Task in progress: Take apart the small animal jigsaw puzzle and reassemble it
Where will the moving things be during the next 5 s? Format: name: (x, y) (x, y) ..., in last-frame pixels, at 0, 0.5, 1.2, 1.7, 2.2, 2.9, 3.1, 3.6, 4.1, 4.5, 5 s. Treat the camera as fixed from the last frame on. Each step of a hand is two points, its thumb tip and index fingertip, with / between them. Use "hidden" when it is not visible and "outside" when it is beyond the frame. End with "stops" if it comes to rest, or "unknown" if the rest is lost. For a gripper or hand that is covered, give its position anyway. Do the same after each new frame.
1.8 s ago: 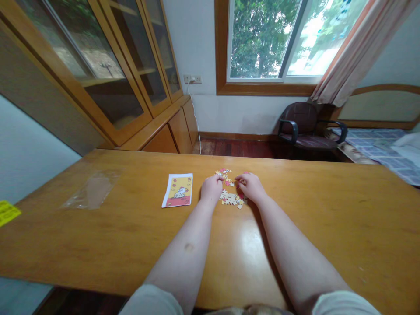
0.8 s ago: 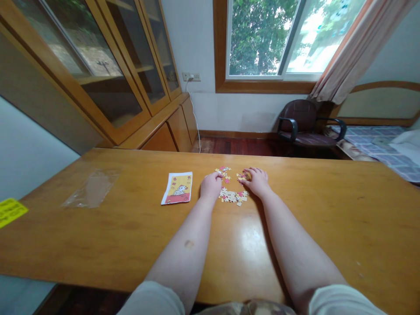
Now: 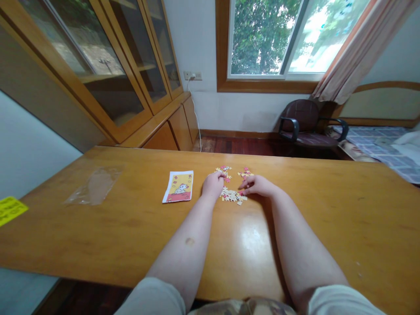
left hand: (221, 179)/(226, 178) (220, 179)/(226, 178) (220, 179)/(226, 178) (225, 180)/(231, 180) (226, 184)/(232, 181) (222, 179)/(228, 176) (221, 179)/(227, 175) (221, 179)/(227, 175) (210, 174)/(216, 172) (219, 185)/(222, 184) (224, 190)/(225, 191)
right hand: (241, 195)/(239, 190) (241, 186)/(243, 186) (247, 191)/(246, 187) (240, 184)/(239, 184) (244, 184)/(243, 184) (250, 182)/(252, 181) (250, 183)/(251, 183) (248, 176)/(249, 178) (236, 183)/(236, 187) (233, 185)/(233, 188) (229, 195)/(231, 196)

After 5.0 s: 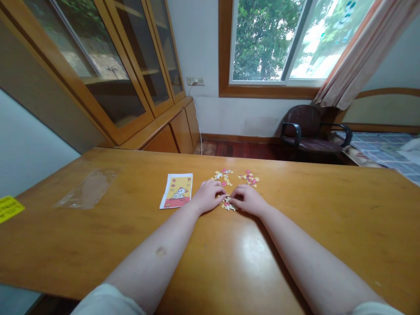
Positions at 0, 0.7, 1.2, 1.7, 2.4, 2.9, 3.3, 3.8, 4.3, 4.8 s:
left hand: (225, 196)/(226, 196) (222, 197)/(227, 195) (224, 195)/(227, 193) (220, 194)/(226, 195) (216, 191)/(224, 187) (220, 194)/(228, 196) (220, 194)/(227, 196) (220, 195)/(227, 198) (219, 194)/(227, 193) (223, 190)/(223, 192)
right hand: (230, 201)/(232, 202) (232, 197)/(230, 197) (231, 195)/(232, 197) (233, 192)/(233, 197) (234, 191)/(230, 191) (233, 199)/(232, 200) (236, 191)/(236, 193) (245, 182)/(243, 188) (239, 191)/(235, 194) (239, 187)/(240, 190)

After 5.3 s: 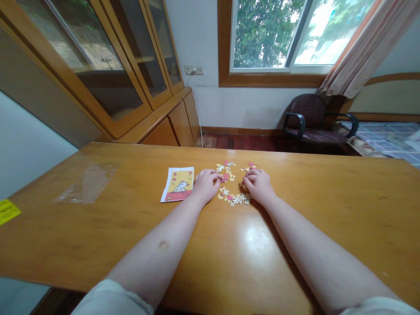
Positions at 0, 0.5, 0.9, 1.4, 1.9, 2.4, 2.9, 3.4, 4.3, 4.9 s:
left hand: (217, 180)/(222, 179) (215, 181)/(223, 184) (216, 183)/(223, 187) (219, 185)/(229, 188) (222, 187)/(225, 193) (222, 187)/(229, 194) (225, 191)/(230, 198) (221, 185)/(229, 190) (219, 183)/(229, 184) (221, 186)/(230, 190)
right hand: (244, 178)/(243, 185) (233, 192)/(228, 192) (235, 188)/(231, 186) (242, 180)/(244, 181) (243, 175)/(242, 180) (234, 187)/(230, 187) (235, 187)/(233, 195) (233, 191)/(232, 198) (241, 178)/(236, 186) (241, 178)/(235, 184)

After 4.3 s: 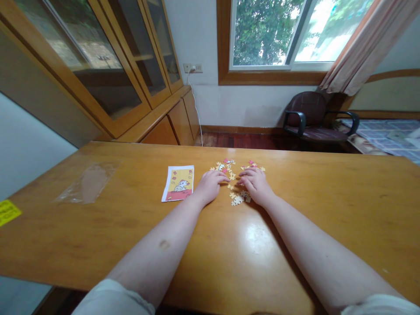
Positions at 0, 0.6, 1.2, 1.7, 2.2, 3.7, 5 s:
left hand: (219, 181)/(230, 183) (221, 185)/(230, 189) (221, 185)/(231, 187) (233, 200)/(240, 198) (235, 195)/(234, 198) (222, 179)/(223, 182) (227, 186)/(232, 185)
right hand: (242, 177)/(237, 185) (242, 177)/(235, 183) (237, 184)/(232, 188) (243, 174)/(244, 185) (242, 175)/(244, 190) (245, 178)/(242, 177) (239, 184)/(239, 182)

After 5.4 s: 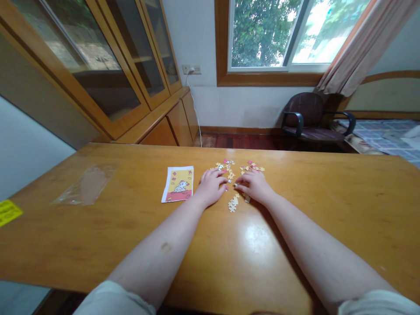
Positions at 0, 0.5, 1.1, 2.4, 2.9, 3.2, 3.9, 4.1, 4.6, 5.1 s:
left hand: (226, 186)/(229, 184) (221, 184)/(227, 186) (221, 184)/(227, 186) (230, 193)/(230, 195) (233, 193)/(237, 194) (239, 207)/(245, 197) (231, 194)/(234, 194) (231, 194)/(235, 195) (229, 190)/(231, 191) (236, 199)/(236, 197)
right hand: (237, 185)/(238, 183) (241, 195)/(236, 198) (236, 201)/(232, 199) (240, 179)/(244, 185) (237, 183)/(240, 192) (247, 171)/(248, 180) (244, 173)/(247, 184) (243, 174)/(247, 185) (245, 172)/(247, 185) (242, 176)/(250, 191)

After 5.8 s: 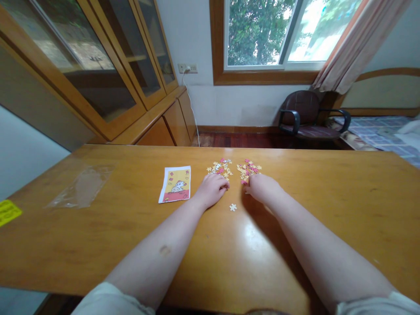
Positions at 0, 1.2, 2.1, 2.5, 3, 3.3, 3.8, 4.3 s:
pile of red and yellow puzzle pieces: (249, 171) (249, 171) (249, 171) (249, 171) (247, 179) (245, 193) (242, 208) (248, 207)
white puzzle piece: (233, 207) (233, 201) (226, 179) hidden hidden hidden hidden hidden
left hand: (225, 187)/(228, 190) (234, 203)/(232, 202) (225, 182)/(229, 181) (224, 182)/(229, 183) (219, 176)/(219, 169) (229, 190)/(222, 168) (218, 176)/(214, 172) (218, 181)/(222, 174)
right hand: (246, 187)/(249, 187) (247, 185)/(247, 185) (243, 176)/(242, 174) (248, 171)/(246, 170) (239, 168)/(235, 161) (236, 187)/(231, 176) (231, 206)/(228, 188) (230, 176)/(229, 167)

